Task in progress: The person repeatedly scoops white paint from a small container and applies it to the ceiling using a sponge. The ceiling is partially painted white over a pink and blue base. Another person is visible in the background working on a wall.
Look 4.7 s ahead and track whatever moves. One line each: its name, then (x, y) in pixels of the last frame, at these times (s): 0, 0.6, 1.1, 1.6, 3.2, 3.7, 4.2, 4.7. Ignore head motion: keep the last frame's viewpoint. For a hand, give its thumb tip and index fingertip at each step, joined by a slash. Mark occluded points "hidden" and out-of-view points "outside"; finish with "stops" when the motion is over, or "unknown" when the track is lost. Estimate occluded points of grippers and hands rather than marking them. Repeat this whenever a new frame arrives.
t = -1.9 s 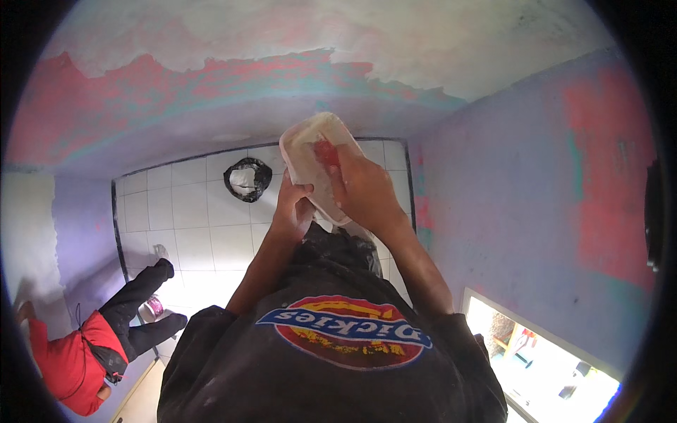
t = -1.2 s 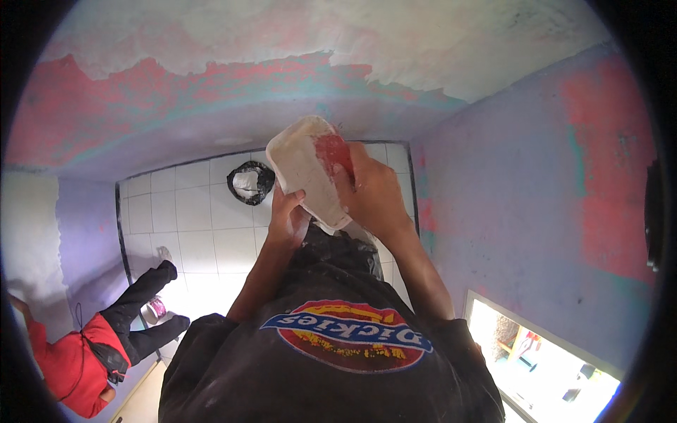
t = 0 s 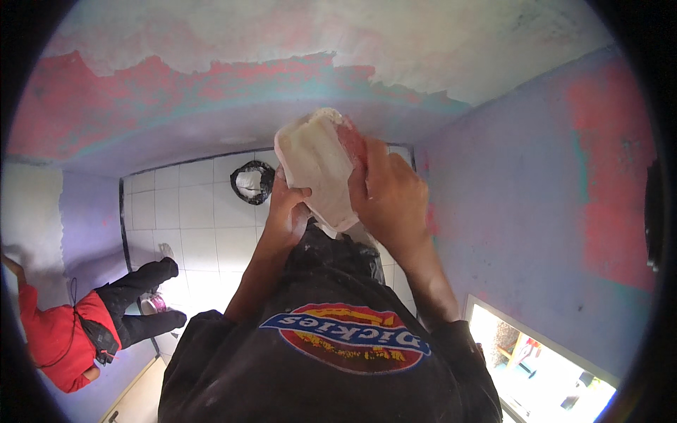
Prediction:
white plastic tray: (322, 171) (334, 166) (349, 158) (345, 160) (361, 120) (357, 130) (313, 187) (259, 186)
red putty scraper: (350, 144) (352, 150) (353, 152) (364, 153) (397, 117) (401, 113) (414, 113) hidden
left hand: (307, 191)/(301, 156) (318, 185)/(319, 152) (331, 167)/(338, 143) (328, 169)/(337, 142) (357, 136)/(341, 104) (345, 153)/(328, 110) (270, 201)/(294, 167) (219, 207)/(245, 169)
right hand: (358, 162)/(364, 143) (359, 168)/(367, 151) (362, 165)/(370, 155) (365, 164)/(372, 156) (411, 114)/(408, 105) (416, 115)/(410, 109) (431, 125)/(427, 122) unknown

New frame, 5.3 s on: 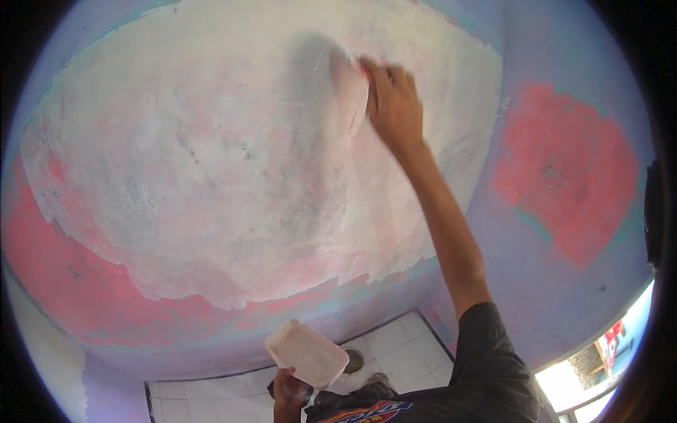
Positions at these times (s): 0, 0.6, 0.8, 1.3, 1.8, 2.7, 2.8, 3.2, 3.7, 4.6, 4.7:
white plastic tray: (307, 354) (302, 351) (303, 350) (303, 350) (301, 352) (295, 354) (292, 356) (297, 354) (288, 345) (294, 328) (297, 333)
red putty scraper: (360, 67) (357, 111) (358, 135) (374, 69) (359, 51) (309, 224) (324, 166) (312, 211) (297, 169) (340, 310) (346, 308)
left hand: (291, 371)/(295, 351) (287, 368)/(290, 348) (289, 366)/(292, 347) (288, 365)/(292, 349) (287, 367)/(289, 348) (282, 369)/(284, 353) (280, 372)/(281, 354) (281, 369)/(286, 352) (271, 356)/(281, 341) (276, 341)/(279, 328) (278, 343)/(283, 332)
right hand: (374, 83)/(365, 61) (372, 128)/(359, 111) (375, 150)/(366, 132) (391, 91)/(381, 78) (378, 65)/(368, 49) (327, 228)/(315, 216) (344, 174)/(331, 161) (337, 216)/(322, 206) (318, 182)/(305, 166) (349, 308)/(346, 306) (356, 308)/(354, 305)

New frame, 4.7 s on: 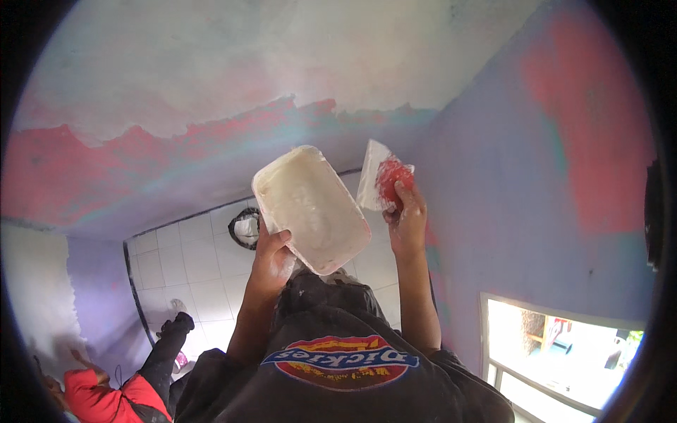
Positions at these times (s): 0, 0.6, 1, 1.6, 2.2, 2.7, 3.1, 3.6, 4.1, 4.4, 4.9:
white plastic tray: (311, 209) (300, 204) (292, 198) (300, 192) (296, 192) (286, 193) stops
red putty scraper: (384, 178) (331, 187) (304, 193) (293, 183) (284, 191) (275, 190) (276, 187) (282, 186) (293, 174) (297, 167) (297, 177)
left hand: (283, 232)/(287, 202) (285, 224)/(274, 189) (286, 220)/(275, 188) (283, 205)/(288, 174) (277, 209)/(282, 182) (272, 215)/(276, 186) (272, 216)/(270, 187) (274, 215)/(269, 189) (273, 214)/(268, 187) (274, 215)/(269, 188) (280, 215)/(273, 187)
right hand: (399, 182)/(395, 176) (338, 198)/(340, 181) (310, 199)/(310, 183) (307, 187)/(314, 181) (291, 200)/(295, 187) (287, 198)/(286, 173) (285, 194)/(286, 172) (288, 194)/(293, 182) (294, 189)/(301, 176) (302, 181)/(308, 172) (308, 188)/(313, 182)

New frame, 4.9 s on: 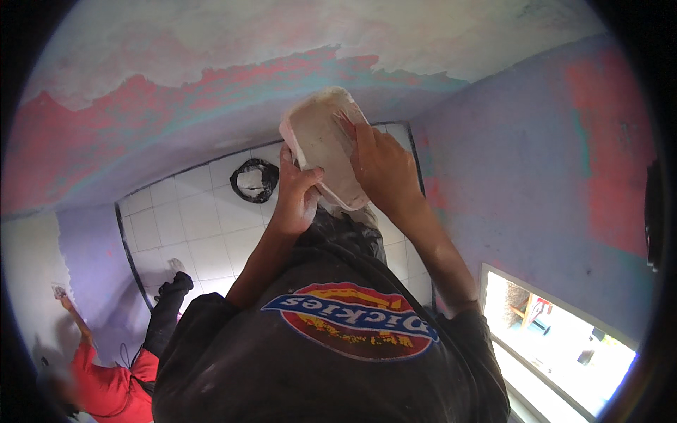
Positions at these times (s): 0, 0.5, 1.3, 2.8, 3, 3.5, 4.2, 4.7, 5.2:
white plastic tray: (328, 146) (333, 157) (332, 152) (345, 151) (348, 151) (346, 143) (333, 144) (341, 147) (342, 143)
red putty scraper: (345, 127) (363, 137) (349, 140) (374, 140) (378, 133) (353, 126) (344, 126) (357, 127) (357, 127)
left hand: (319, 169)/(308, 135) (325, 173)/(313, 143) (310, 169)/(315, 137) (337, 170)/(322, 136) (333, 165)/(326, 132) (333, 161)/(324, 124) (325, 160)/(317, 127) (327, 161)/(321, 127) (332, 161)/(320, 125)
right hand: (357, 142)/(364, 136) (364, 141)/(376, 133) (355, 154)/(362, 140) (378, 145)/(386, 137) (379, 143)/(386, 129) (366, 140)/(367, 128) (354, 138)/(360, 127) (364, 140)/(367, 124) (363, 137)/(368, 125)

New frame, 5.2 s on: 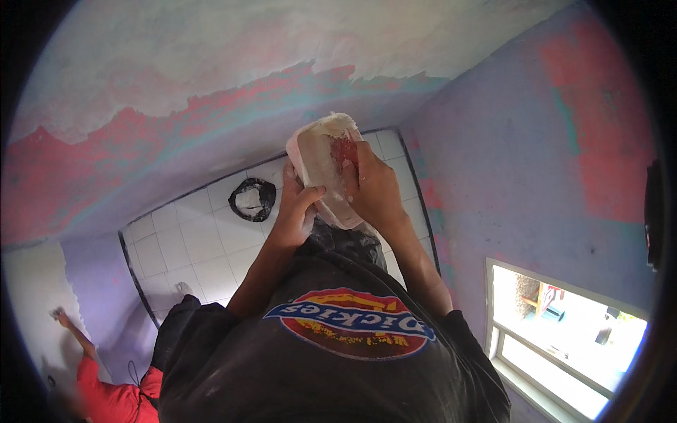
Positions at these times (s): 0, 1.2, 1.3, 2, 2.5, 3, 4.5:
white plastic tray: (329, 169) (329, 158) (332, 160) (326, 149) (330, 144) (328, 140) (351, 138)
red putty scraper: (342, 153) (350, 141) (362, 135) (359, 151) (380, 129) (369, 122) (392, 97)
left hand: (320, 190)/(307, 152) (320, 175)/(320, 151) (319, 174)/(318, 150) (312, 164)/(310, 141) (310, 157)/(314, 135) (311, 152)/(311, 132) (331, 149)/(329, 135)
right hand: (348, 163)/(352, 150) (355, 155)/(359, 139) (367, 150)/(371, 132) (372, 148)/(368, 146) (389, 134)/(392, 128) (377, 124)/(379, 123) (404, 98)/(402, 100)

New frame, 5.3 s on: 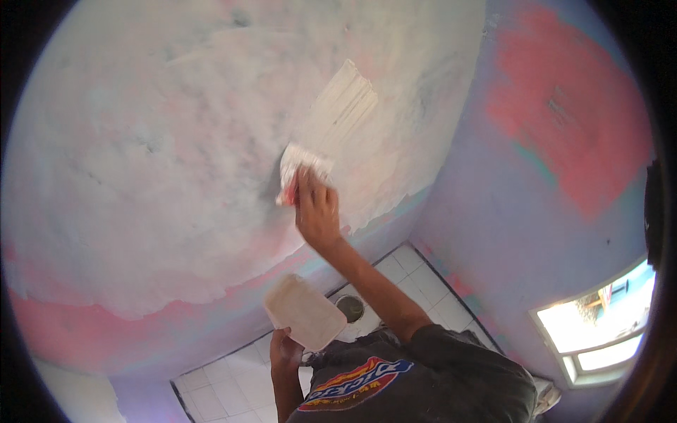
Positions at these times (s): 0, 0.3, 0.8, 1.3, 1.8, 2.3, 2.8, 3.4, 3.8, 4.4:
white plastic tray: (305, 313) (284, 330) (286, 336) (286, 337) (315, 322) (335, 313) (336, 312) (333, 328) (331, 327) (322, 326)
red putty scraper: (298, 176) (375, 124) (318, 189) (278, 206) (333, 169) (339, 132) (329, 117) (397, 71) (379, 132) (379, 92)
left hand: (289, 331)/(292, 311) (267, 345)/(273, 326) (266, 351)/(274, 332) (270, 354)/(275, 333) (302, 342)/(301, 322) (322, 332)/(321, 314) (326, 330)/(323, 313) (323, 347)/(318, 329) (320, 343)/(319, 325) (311, 346)/(309, 327)
right hand: (304, 195)/(306, 168) (380, 146)/(377, 134) (328, 190)/(321, 175) (305, 206)/(291, 190) (350, 173)/(334, 162) (363, 142)/(344, 130) (355, 129)/(339, 112) (413, 94)/(399, 71) (398, 144)/(386, 132) (392, 114)/(379, 93)

